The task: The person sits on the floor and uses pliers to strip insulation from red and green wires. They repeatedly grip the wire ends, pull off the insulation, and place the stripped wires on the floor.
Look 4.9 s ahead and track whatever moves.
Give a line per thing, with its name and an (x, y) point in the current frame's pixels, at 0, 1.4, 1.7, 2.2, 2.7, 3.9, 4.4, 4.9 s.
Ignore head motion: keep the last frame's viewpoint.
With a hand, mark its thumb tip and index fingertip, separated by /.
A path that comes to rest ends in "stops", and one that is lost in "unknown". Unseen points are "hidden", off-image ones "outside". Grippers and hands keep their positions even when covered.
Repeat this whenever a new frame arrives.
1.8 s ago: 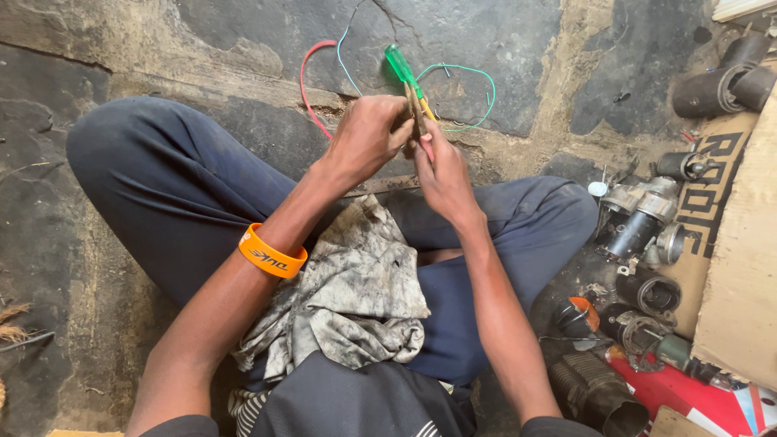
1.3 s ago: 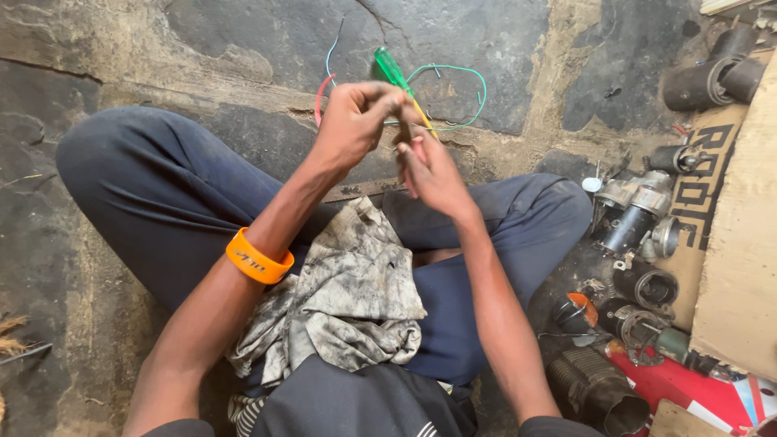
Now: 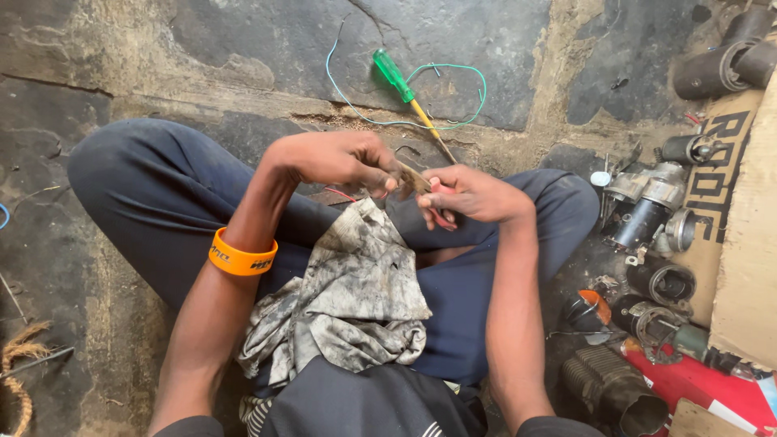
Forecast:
red-handled pliers: (420, 186) (416, 130) (454, 114) (418, 129) (429, 146) (410, 129) (413, 124) (415, 123)
red wire: (346, 195) (352, 131) (366, 77) (312, 140) stops
left hand: (390, 193)/(377, 201) (385, 101)/(388, 95) (367, 82)/(358, 76) (387, 92)/(389, 94) (416, 129)/(428, 134) (390, 112)/(377, 106) (402, 124)/(402, 112) (404, 121)/(403, 118)
right hand: (422, 197)/(427, 204) (415, 148)/(417, 127) (441, 129)/(437, 114) (412, 146)/(403, 139) (431, 158)/(401, 153) (409, 157)/(406, 126) (411, 146)/(407, 120) (413, 144)/(411, 124)

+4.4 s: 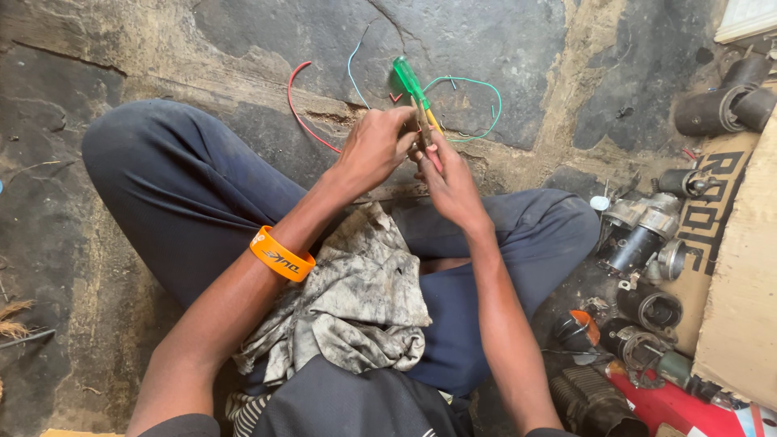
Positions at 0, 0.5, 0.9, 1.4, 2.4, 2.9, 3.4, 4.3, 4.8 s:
red-handled pliers: (425, 134) (428, 133) (428, 133) (425, 134) (426, 132) (433, 130) (423, 136) (433, 137) (431, 161)
red wire: (318, 137) (320, 139) (322, 141) (322, 140) (323, 138) (326, 136) (379, 110) (331, 134) (328, 135)
left hand: (416, 133)/(416, 121) (418, 130)/(417, 127) (417, 132)/(413, 128) (414, 133)/(404, 132) (418, 133)/(409, 130) (423, 135)/(413, 139) (412, 93)/(426, 96) (419, 135)/(412, 138) (418, 154)/(412, 158)
right hand: (422, 156)/(420, 130) (424, 154)/(423, 134) (423, 154)/(424, 131) (422, 158)/(419, 130) (423, 155)/(420, 135) (427, 152)/(421, 139) (418, 150)/(412, 149) (425, 153)/(422, 148) (423, 174)/(426, 181)

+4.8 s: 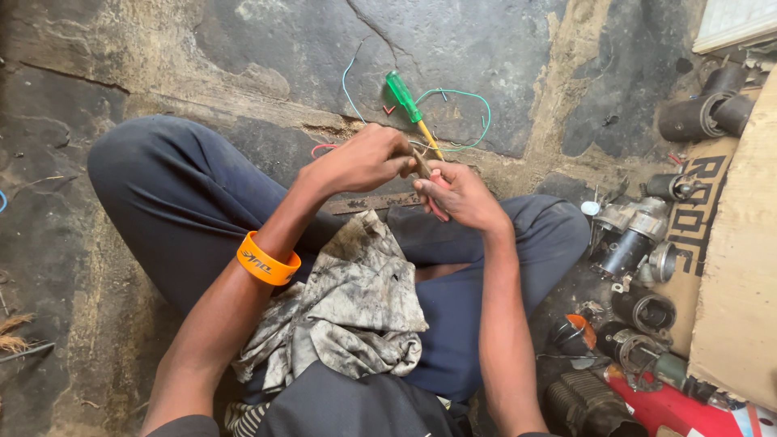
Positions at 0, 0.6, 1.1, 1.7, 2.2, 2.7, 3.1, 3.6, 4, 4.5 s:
red-handled pliers: (424, 170) (430, 181) (429, 214) (433, 141) (432, 141) (528, 133) (429, 144) (419, 152) (452, 139) (428, 146)
red wire: (323, 147) (392, 181) (362, 218) (405, 163) (406, 162) (392, 162) (387, 121) (383, 130) (379, 106) (316, 153)
left hand: (411, 163)/(405, 167) (403, 188)/(387, 193) (393, 234)/(386, 239) (420, 148)/(413, 156) (423, 159)/(410, 172) (414, 160)/(395, 167) (385, 125)/(387, 130) (397, 127)/(399, 129) (384, 115)/(374, 98) (408, 124)/(406, 124)
right hand: (416, 183)/(420, 189) (425, 197)/(437, 203) (433, 226)/(427, 225) (425, 159)/(415, 149) (428, 155)/(418, 146) (517, 132)/(505, 133) (425, 162)/(421, 149) (420, 168)/(419, 154) (444, 149)/(439, 145) (420, 161)/(418, 154)

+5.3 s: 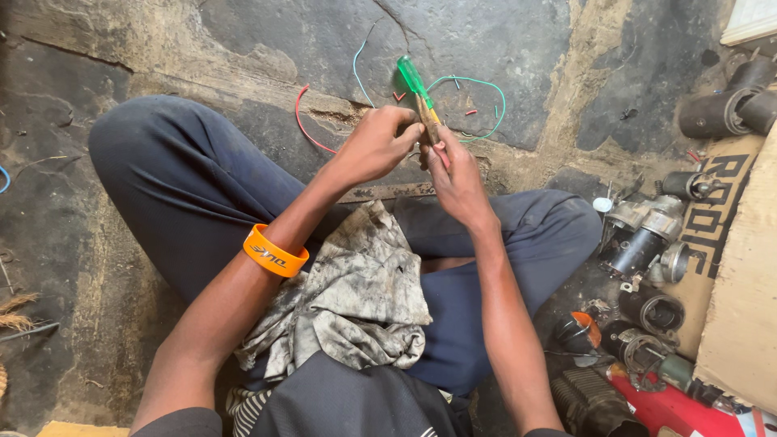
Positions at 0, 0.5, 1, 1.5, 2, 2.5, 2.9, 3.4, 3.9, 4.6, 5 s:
red-handled pliers: (432, 134) (428, 135) (430, 132) (429, 132) (433, 134) (420, 149) (438, 133) (440, 131) (449, 126) (455, 128) (434, 136)
red wire: (316, 142) (318, 134) (341, 106) (339, 107) (341, 112) (336, 146) (337, 144) (387, 178) (412, 117) (392, 95) (404, 106)
left hand: (420, 127)/(418, 131) (417, 132)/(415, 134) (421, 131)/(415, 141) (419, 134)/(415, 137) (423, 136)/(416, 142) (420, 118)/(421, 103) (427, 142)/(418, 133) (431, 133)/(406, 134) (424, 124)/(408, 124) (400, 103)/(396, 103) (408, 111)/(419, 102)
right hand: (428, 151)/(428, 127) (424, 152)/(420, 127) (426, 150)/(421, 136) (424, 153)/(418, 143) (431, 150)/(425, 144) (414, 155)/(414, 167) (430, 150)/(426, 150) (432, 145)/(424, 142) (443, 139)/(432, 133) (449, 143)/(445, 137) (428, 153)/(429, 135)

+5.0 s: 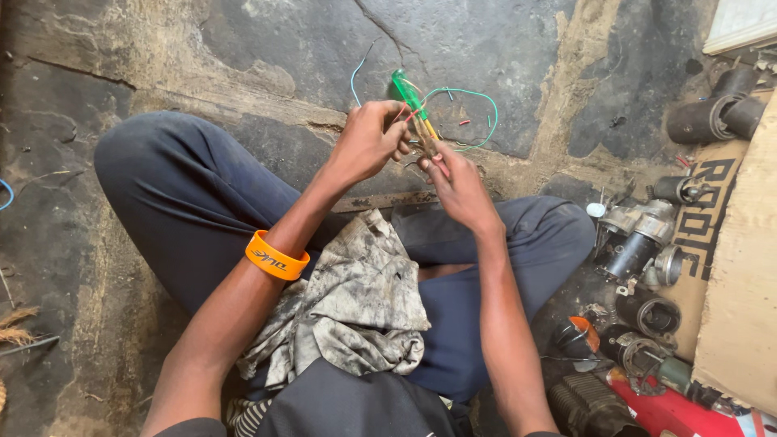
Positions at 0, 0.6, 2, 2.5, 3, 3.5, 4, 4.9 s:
red-handled pliers: (429, 144) (425, 147) (416, 161) (482, 145) (454, 149) (444, 156) (448, 154) (451, 156)
red wire: (398, 117) (396, 126) (328, 113) (330, 129) (341, 135) (344, 132) (442, 84) (478, 152)
left hand: (403, 121)/(413, 112) (407, 130)/(409, 128) (408, 129)/(407, 127) (414, 123)/(415, 121) (422, 139)/(425, 137) stops
right hand: (423, 162)/(423, 144) (424, 162)/(422, 148) (411, 180)/(410, 162) (452, 150)/(441, 142) (418, 164)/(417, 161) (418, 165)/(417, 160) (409, 172)/(418, 170) (418, 171)/(428, 172)

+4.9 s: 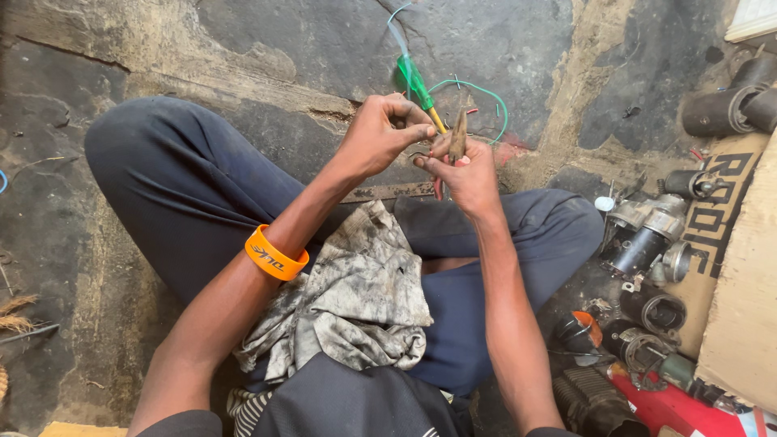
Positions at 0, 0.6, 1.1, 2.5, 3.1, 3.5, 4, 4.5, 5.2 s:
red-handled pliers: (456, 146) (458, 149) (445, 147) (441, 142) (446, 143) (449, 146) (447, 154) (456, 152) (458, 151)
red wire: (486, 142) (433, 179) (419, 168) (425, 174) (434, 183) (433, 183) (426, 153) (433, 155) (432, 174)
left hand: (430, 132)/(429, 128) (428, 129)/(427, 125) (427, 132)/(422, 126) (421, 116)/(417, 114) (425, 121)/(420, 119) (429, 125)/(426, 118) (426, 126)/(425, 123) (426, 121)/(423, 117) (422, 114)/(417, 111)
right hand: (422, 160)/(432, 162) (430, 158)/(425, 153) (426, 162)/(424, 152) (418, 153)/(411, 152) (421, 155)/(416, 145) (428, 156)/(428, 154) (422, 166)/(420, 156) (424, 161)/(429, 159) (425, 166)/(427, 154)

